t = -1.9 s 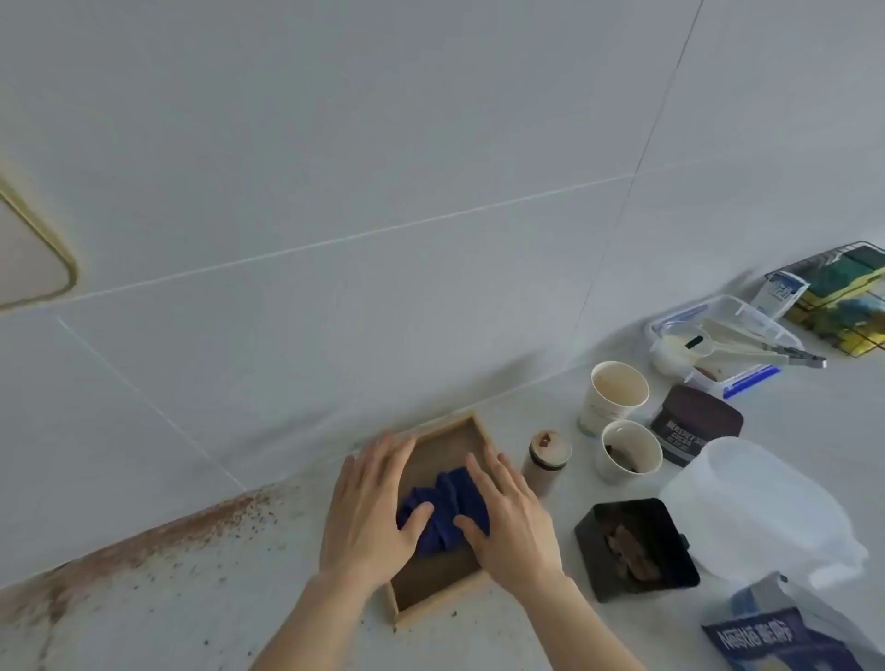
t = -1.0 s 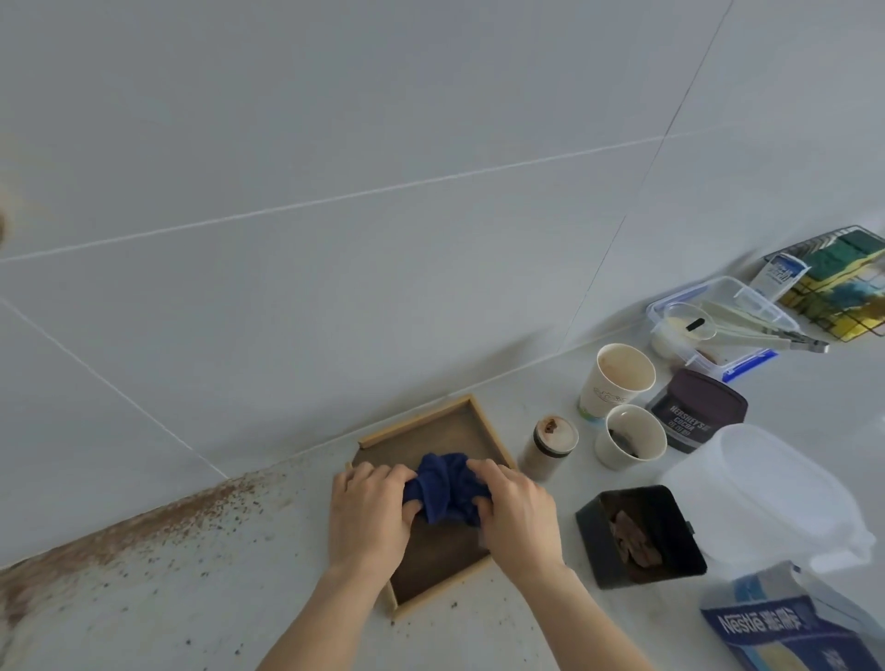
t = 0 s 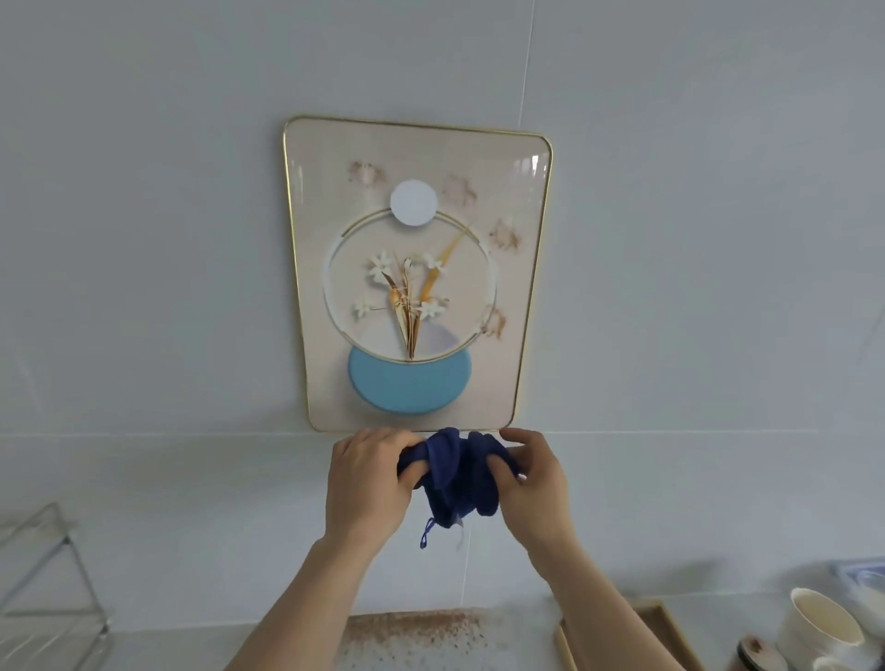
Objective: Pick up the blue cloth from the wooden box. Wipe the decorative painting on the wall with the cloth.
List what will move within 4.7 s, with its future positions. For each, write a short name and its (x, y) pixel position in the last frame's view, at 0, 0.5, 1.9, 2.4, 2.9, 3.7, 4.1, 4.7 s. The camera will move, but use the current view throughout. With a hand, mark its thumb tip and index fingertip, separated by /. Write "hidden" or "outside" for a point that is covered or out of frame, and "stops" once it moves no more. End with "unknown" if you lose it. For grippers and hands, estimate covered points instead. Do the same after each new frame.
blue cloth: (459, 473) (494, 385) (506, 291) (504, 347) (526, 280) (516, 228) (514, 290) (478, 201)
left hand: (421, 456)/(419, 462) (470, 401)/(480, 372) (442, 314)/(440, 269) (442, 313)/(441, 267) (455, 305)/(446, 238) (465, 312)/(447, 244) (464, 313)/(447, 243) (453, 306)/(421, 219)
right hand: (497, 461)/(498, 438) (485, 380)/(486, 363) (505, 309)/(497, 291) (519, 370)/(493, 349) (526, 296)/(526, 268) (527, 240)/(520, 219) (531, 311)/(509, 285) (487, 217)/(473, 192)

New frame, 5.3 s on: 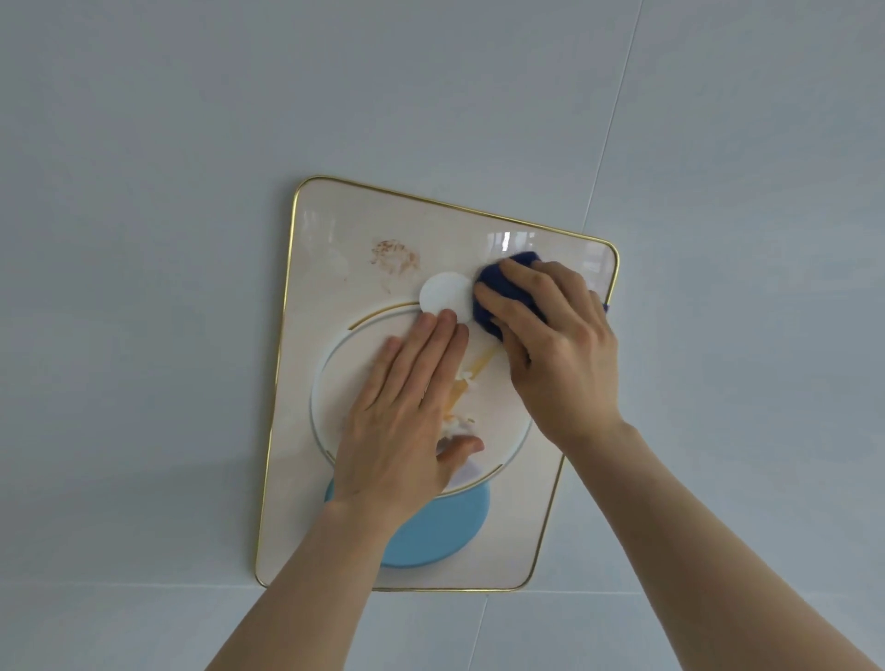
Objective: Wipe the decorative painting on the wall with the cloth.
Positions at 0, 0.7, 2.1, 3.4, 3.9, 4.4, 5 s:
blue cloth: (507, 293) (534, 363) (381, 244) (361, 238) (396, 269) (423, 333) (479, 550)
left hand: (476, 431)/(446, 324) (480, 424)/(448, 325) (404, 373)/(306, 240) (402, 361)/(302, 243) (402, 370)/(301, 238) (402, 369)/(301, 238) (431, 458)/(404, 381)
right hand: (519, 309)/(500, 285) (536, 376)/(523, 352) (386, 252)/(373, 232) (361, 250)/(351, 238) (399, 277)/(388, 259) (424, 339)/(410, 324) (448, 457)/(464, 447)

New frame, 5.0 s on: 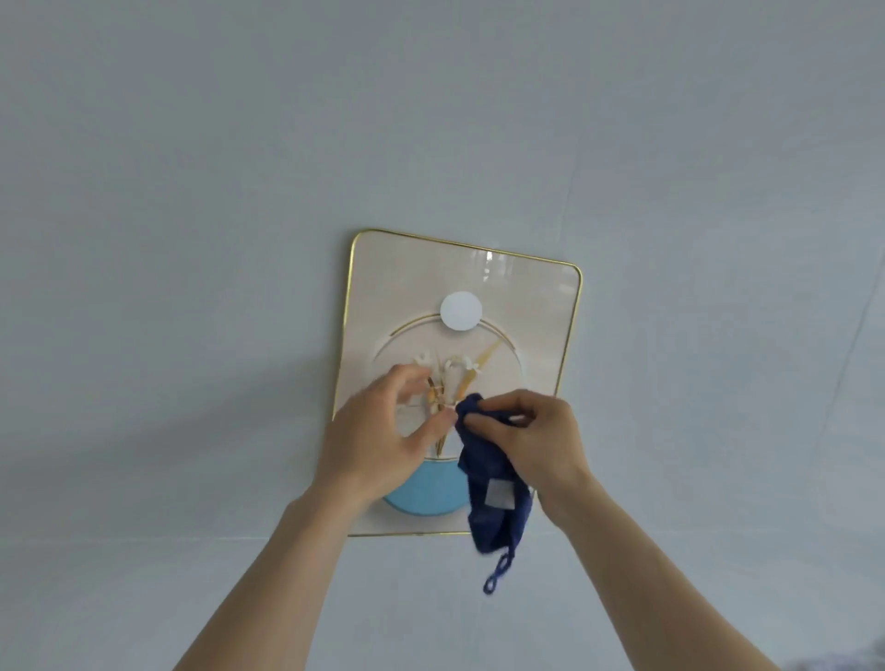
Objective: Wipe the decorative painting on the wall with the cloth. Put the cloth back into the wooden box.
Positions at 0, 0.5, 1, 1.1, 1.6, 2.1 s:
blue cloth: (494, 477) (593, 646) outside outside outside outside
left hand: (462, 415)/(436, 369) (568, 609)/(567, 583) outside outside outside outside
right hand: (468, 420)/(479, 412) (622, 600)/(636, 598) outside outside outside outside

